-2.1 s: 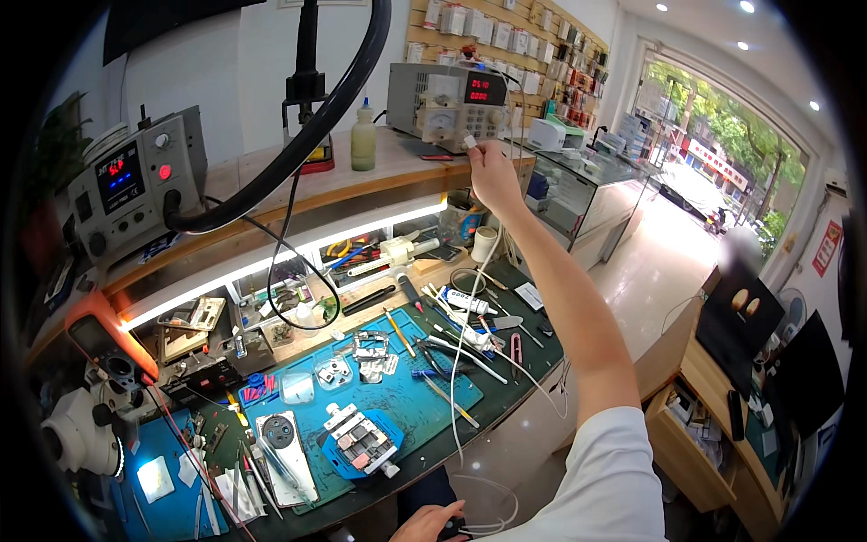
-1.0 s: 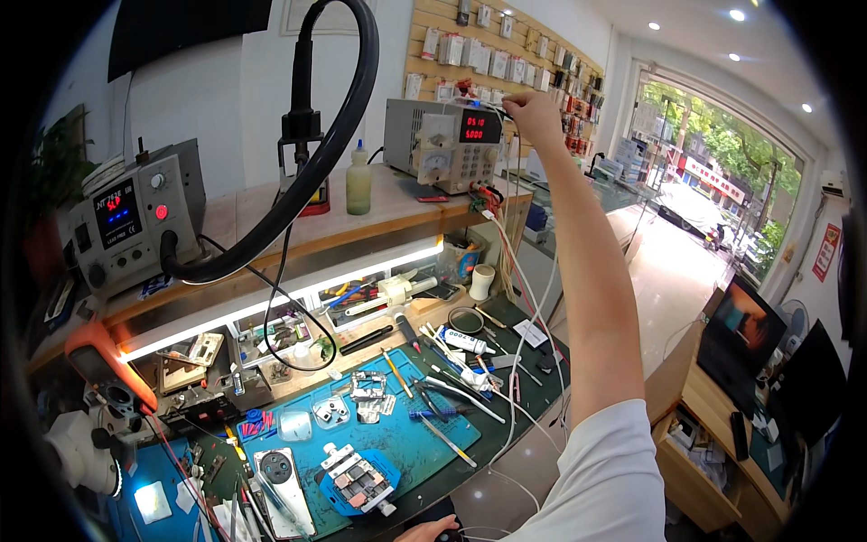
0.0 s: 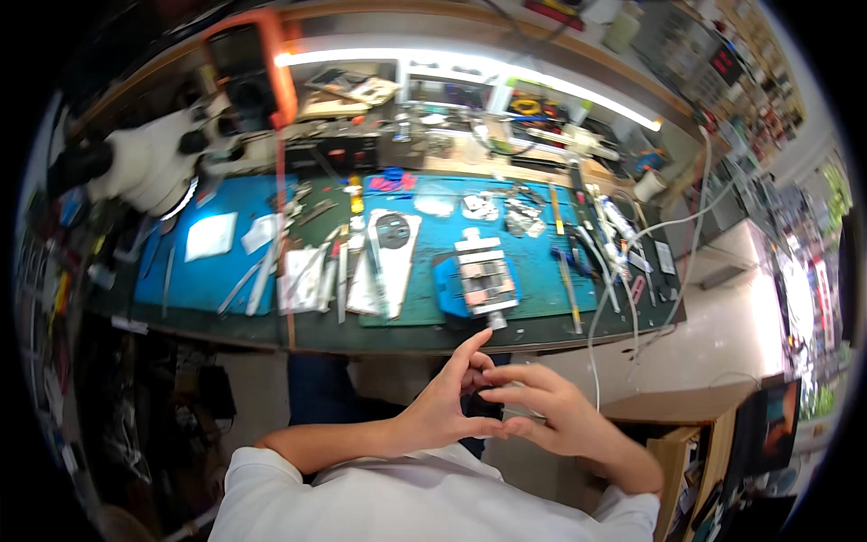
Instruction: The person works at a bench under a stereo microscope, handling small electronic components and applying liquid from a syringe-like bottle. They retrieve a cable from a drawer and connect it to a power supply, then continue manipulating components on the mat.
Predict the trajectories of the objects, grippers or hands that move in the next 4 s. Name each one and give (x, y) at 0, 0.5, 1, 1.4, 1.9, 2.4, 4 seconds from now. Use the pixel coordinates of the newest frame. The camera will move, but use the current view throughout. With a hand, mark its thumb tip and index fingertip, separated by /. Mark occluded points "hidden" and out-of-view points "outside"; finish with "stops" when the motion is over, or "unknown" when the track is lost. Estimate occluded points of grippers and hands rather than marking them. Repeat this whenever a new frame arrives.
small black cylindrical UV lamp: (477, 393) (277, 382) (185, 396) (231, 263) hidden hidden (306, 196)
white USB cable: (596, 305) (506, 332) (484, 323) (426, 312) (473, 310) (486, 316) (486, 316)
syringe with green tip: (378, 271) (378, 271) (378, 271) (378, 271) hidden hidden (378, 250)
metal tweezers: (168, 278) (168, 278) (168, 278) (168, 278) (168, 278) (168, 278) (169, 311)
left hand: (504, 430)/(491, 333) (292, 420)/(275, 319) (197, 256)/(195, 228) (202, 242)/(201, 212) (218, 268)/(219, 230) (214, 265)/(208, 230) (170, 292)/(173, 282)
right hand: (503, 431)/(488, 389) (290, 416)/(277, 376) (182, 396)/(189, 384) (232, 280)/(238, 241) (304, 205)/(323, 172) (295, 215)/(311, 172) (365, 283)/(374, 281)

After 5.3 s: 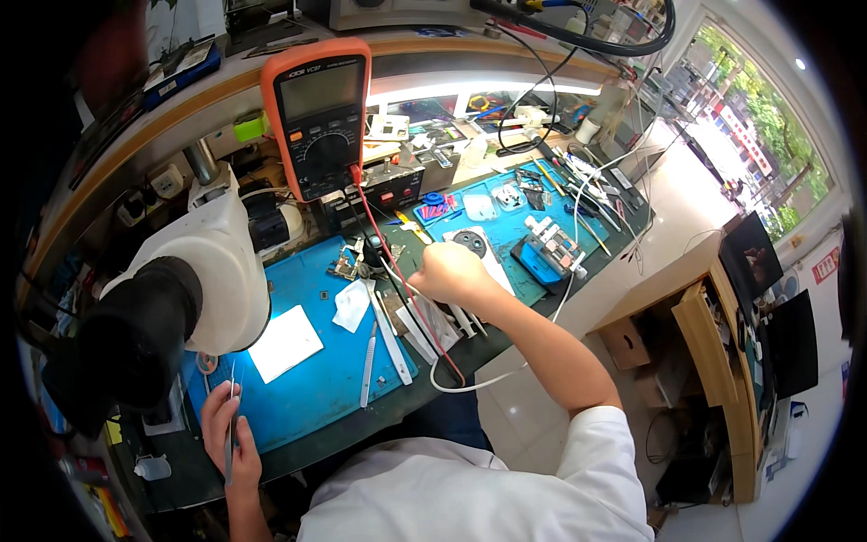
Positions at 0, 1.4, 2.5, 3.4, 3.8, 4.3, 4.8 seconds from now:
syringe with green tip: hidden (472, 305) (351, 519) (252, 522) (232, 526) (248, 519) (289, 499)
metal tweezers: (230, 427) (243, 412) (257, 445) stops
syringe needle tip: hidden hidden hidden (191, 435) (159, 438) (197, 447) (455, 212)
left hand: (238, 418)/(235, 399) (255, 441)/(252, 417) (376, 520)/(363, 499) (286, 521)/(253, 498) (263, 523)/(238, 511) (271, 525)/(246, 502) (307, 504)/(284, 478)
right hand: (421, 281)/(435, 279) (482, 337)/(480, 301) (367, 511)/(364, 502) (200, 440)/(189, 430) (167, 444)/(156, 436) (225, 446)/(209, 438) (460, 215)/(460, 202)

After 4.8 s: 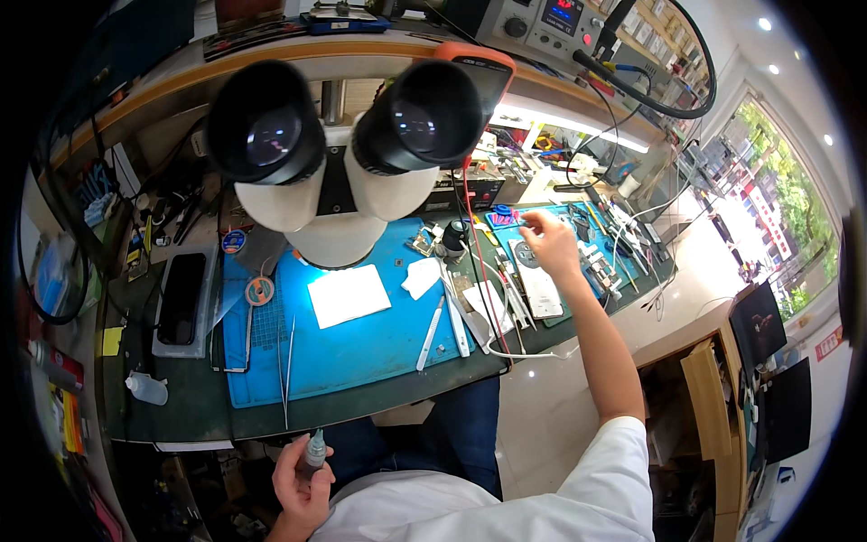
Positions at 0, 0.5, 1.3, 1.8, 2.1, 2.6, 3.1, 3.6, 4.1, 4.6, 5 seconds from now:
syringe with green tip: (313, 454) (309, 435) (210, 418) (245, 389) (253, 372) (237, 363) (228, 380) (230, 380) (220, 395) (218, 389) (240, 382)
metal tweezers: (286, 373) (286, 373) (295, 390) (404, 418) (409, 411) (394, 413) (394, 413) (385, 380) (300, 261) (323, 436) (326, 435)
small orange and white card: (307, 252) (307, 252) (307, 252) (307, 252) (307, 252) (307, 252) (307, 252) (307, 252) (310, 249) (305, 390) (311, 391)
syringe needle tip: (522, 225) (499, 229) hidden hidden hidden hidden hidden hidden hidden hidden hidden
left hand: (322, 469)/(304, 435) (318, 458)/(296, 429) (175, 422)/(163, 392) (189, 353)/(210, 341) (205, 332)/(215, 320) (176, 331)/(197, 327) (175, 340)/(191, 367) (179, 341)/(190, 368) (167, 355)/(180, 382) (171, 363)/(187, 377) (190, 354)/(203, 368)
right hand: (526, 228)/(528, 218) (506, 239)/(507, 230) (317, 365)/(307, 359) (382, 381)/(366, 375) (389, 381)/(370, 368) (373, 385)/(357, 372) (371, 385)/(357, 370) (377, 327)/(368, 309) (322, 260)/(317, 242) (336, 395)/(320, 378) (335, 404)/(325, 390)

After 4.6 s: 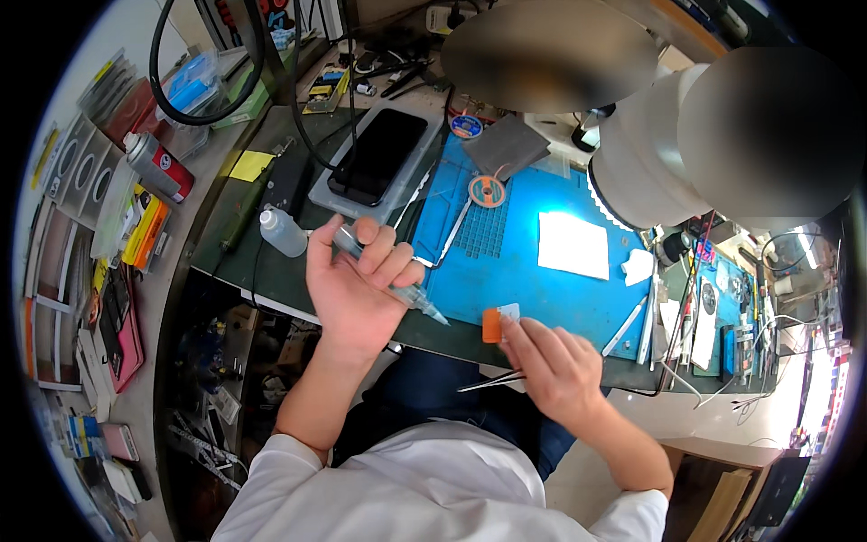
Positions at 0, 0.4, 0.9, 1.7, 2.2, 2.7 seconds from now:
syringe with green tip: (390, 274) (419, 276) (434, 272) stops
metal tweezers: (496, 381) (487, 381) (487, 376) (483, 372) (479, 373) (472, 373)
left hand: (337, 217)/(357, 243) (370, 218)/(384, 241) (388, 217)/(402, 242) (388, 211)/(402, 239) (395, 217)/(397, 240) (389, 209)/(400, 243)
right hand: (512, 338)/(514, 315) (501, 346)/(506, 328) (498, 345)/(506, 333) stops

